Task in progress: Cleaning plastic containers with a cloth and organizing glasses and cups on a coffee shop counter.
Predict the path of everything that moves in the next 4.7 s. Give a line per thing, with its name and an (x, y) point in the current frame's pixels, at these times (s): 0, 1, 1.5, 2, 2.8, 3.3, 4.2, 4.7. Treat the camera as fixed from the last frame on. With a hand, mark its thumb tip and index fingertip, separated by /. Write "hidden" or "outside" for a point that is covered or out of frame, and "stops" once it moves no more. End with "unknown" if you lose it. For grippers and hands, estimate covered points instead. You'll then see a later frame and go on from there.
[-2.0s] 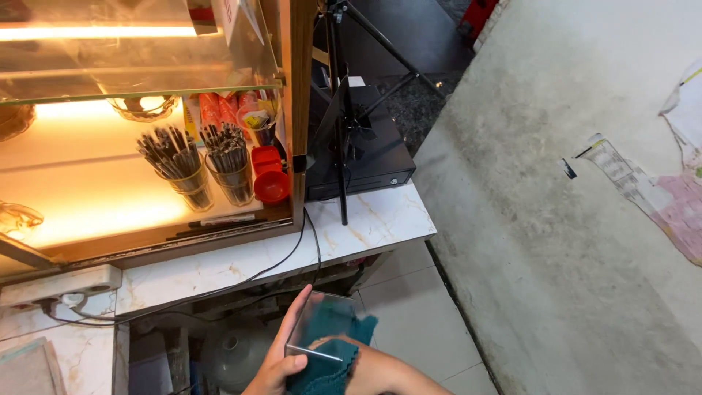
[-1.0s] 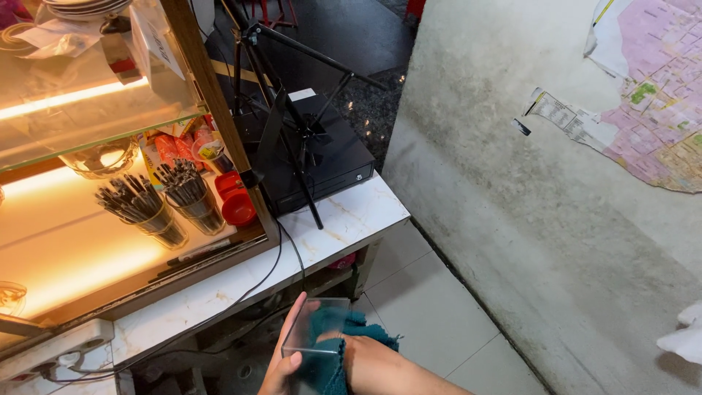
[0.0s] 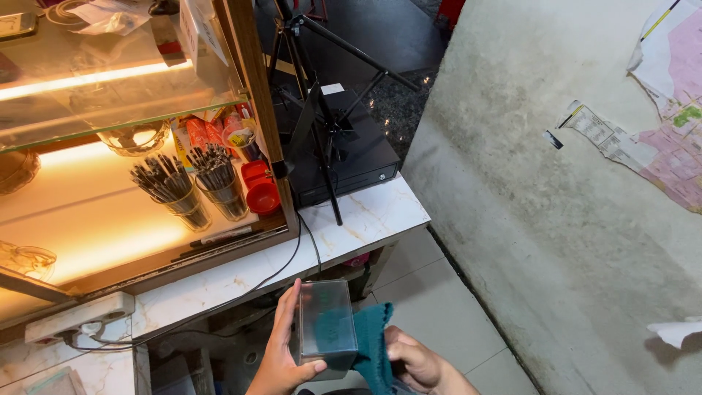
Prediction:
clear square plastic container: (327, 326) (294, 321) hidden hidden (300, 356) (297, 327) (320, 315) (291, 316)
teal cleaning cloth: (365, 343) (353, 335) (287, 323) (308, 329) (327, 345) (340, 326) (371, 310) (368, 291)
left hand: (322, 360)/(299, 281) (312, 352)/(252, 281) (308, 356)/(307, 341) outside/(293, 348) (284, 351)/(305, 323) (281, 350)/(254, 297) (326, 325)/(328, 299) (259, 326)/(295, 297)
right hand: (387, 344)/(358, 342) (388, 341)/(353, 310) (314, 338)/(302, 297) (331, 314)/(313, 295) (343, 338)/(328, 333) (355, 316)/(327, 319) (366, 352)/(374, 305) (376, 327)/(374, 286)

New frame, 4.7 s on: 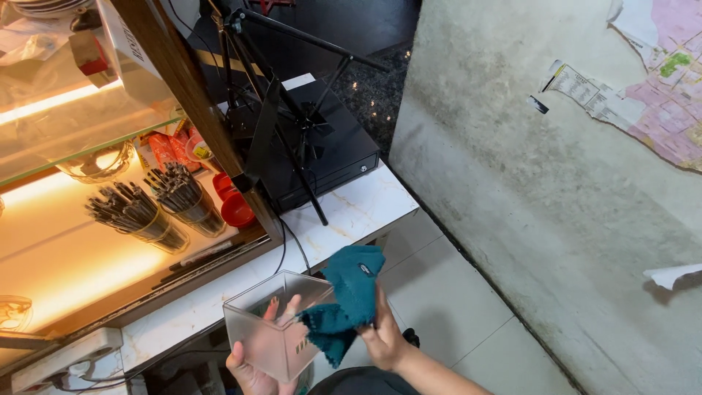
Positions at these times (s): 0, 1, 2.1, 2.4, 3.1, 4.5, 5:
clear square plastic container: (274, 324) (315, 336) (255, 354) (268, 352) (313, 339) (276, 381) (285, 368)
teal cleaning cloth: (346, 296) (373, 324) (334, 338) (352, 236) (356, 212) stops
clear square plastic lid: hidden hidden hidden hidden outside hidden (262, 370)
left hand: (239, 338)/(280, 303) (302, 370)/(280, 307) (222, 393)/(215, 336) outside/(228, 347) (349, 361)/(283, 364) unknown
right hand: (361, 329)/(358, 285) (376, 320)/(363, 306) (331, 334)/(325, 323) (363, 251)/(358, 223) (344, 313)/(290, 316) (305, 391)/(283, 318) outside/(287, 321)

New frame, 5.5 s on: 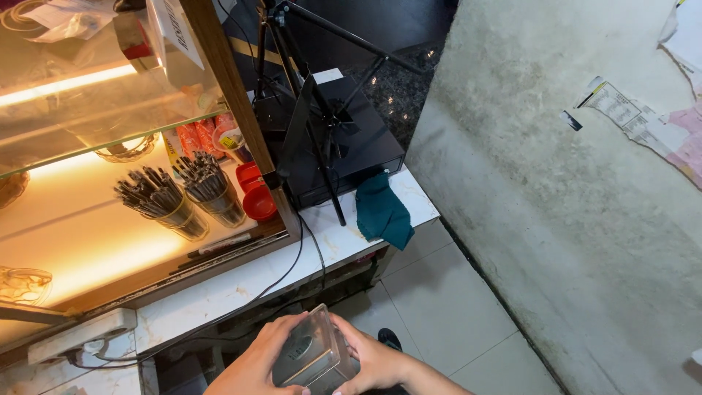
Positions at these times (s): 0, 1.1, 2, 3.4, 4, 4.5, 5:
clear square plastic container: (315, 353) (274, 387) outside outside outside outside hidden
clear square plastic lid: (296, 349) (226, 383) outside hidden hidden hidden hidden
left hand: (306, 391)/(305, 314) outside/(253, 335) outside/(248, 349) outside outside outside outside
right hand: (342, 392)/(326, 313) outside/(290, 319) outside/(255, 334) outside outside outside outside

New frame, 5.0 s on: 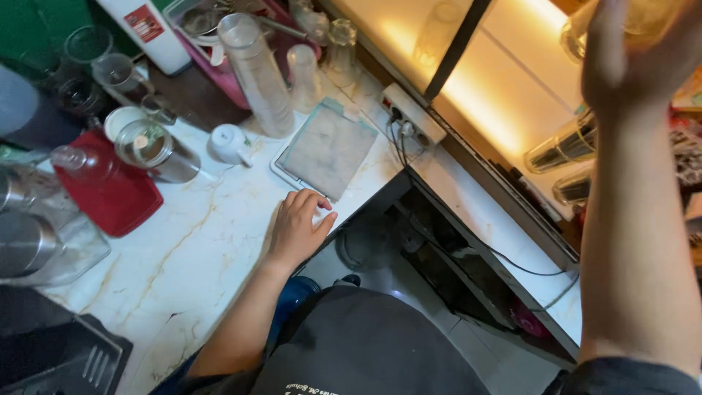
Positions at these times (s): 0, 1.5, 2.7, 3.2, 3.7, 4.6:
teal cleaning cloth: (643, 381) (643, 381) (643, 381) (643, 368) outside outside
grey cloth with turquoise trim: (328, 149) (472, 326) (495, 239) (509, 228) stops
left hand: (333, 216)/(325, 209) (513, 293)/(511, 292) (477, 246)/(490, 230) (371, 296)/(377, 286) unknown
right hand: (541, 46)/outside (520, 366)/(511, 335) (473, 277)/(503, 261) (577, 361)/(627, 370) outside outside

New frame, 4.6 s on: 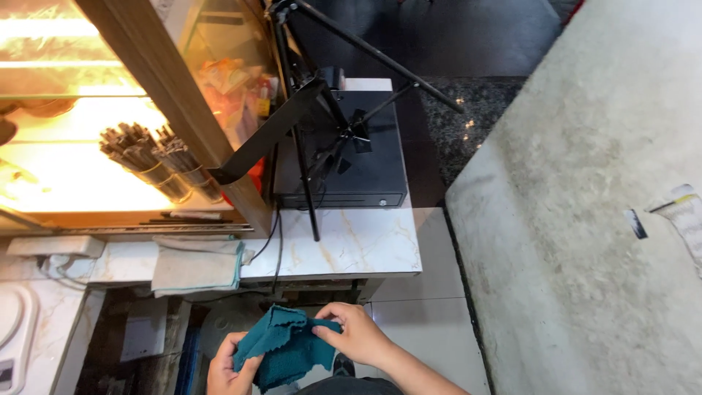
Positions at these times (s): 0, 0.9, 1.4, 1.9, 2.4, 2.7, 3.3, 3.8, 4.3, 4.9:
teal cleaning cloth: (285, 346) outside outside outside outside outside outside (6, 354) outside outside
left hand: (259, 352)/(256, 343) outside outside outside outside outside outside outside outside outside
right hand: (315, 335)/(315, 325) outside outside outside outside outside outside outside outside outside

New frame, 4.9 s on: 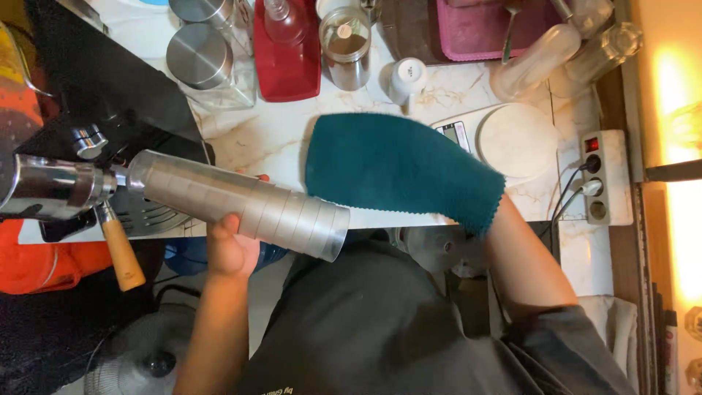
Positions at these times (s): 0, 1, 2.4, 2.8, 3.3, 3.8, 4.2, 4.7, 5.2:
teal cleaning cloth: (400, 167) (437, 187) stops
tall stack of clear plastic cups: (239, 205) (259, 223) (359, 299) (353, 293) (308, 273) (294, 218) (378, 271) (376, 250) (292, 240)
clear plastic cup: hidden hidden (241, 177) (261, 133) (234, 152) stops
clear plastic cup: hidden hidden hidden hidden hidden hidden (299, 153) (297, 150) (274, 132)
left hand: (233, 222)/(242, 180) (255, 259)/(278, 196) (291, 194)/(255, 159) (297, 156)/(249, 120) (276, 309)/(326, 247) (304, 219)/(309, 185) (326, 166)/(290, 125) (324, 165)/(271, 130) (275, 239)/(270, 201)
right hand: (398, 156)/(385, 137) (328, 313)/(307, 254) (336, 327)/(351, 299) (328, 320)/(350, 288) (293, 343)/(319, 301) (297, 326)/(324, 289) (353, 298)/(367, 269) (356, 292)/(370, 246) (307, 288)/(294, 239)

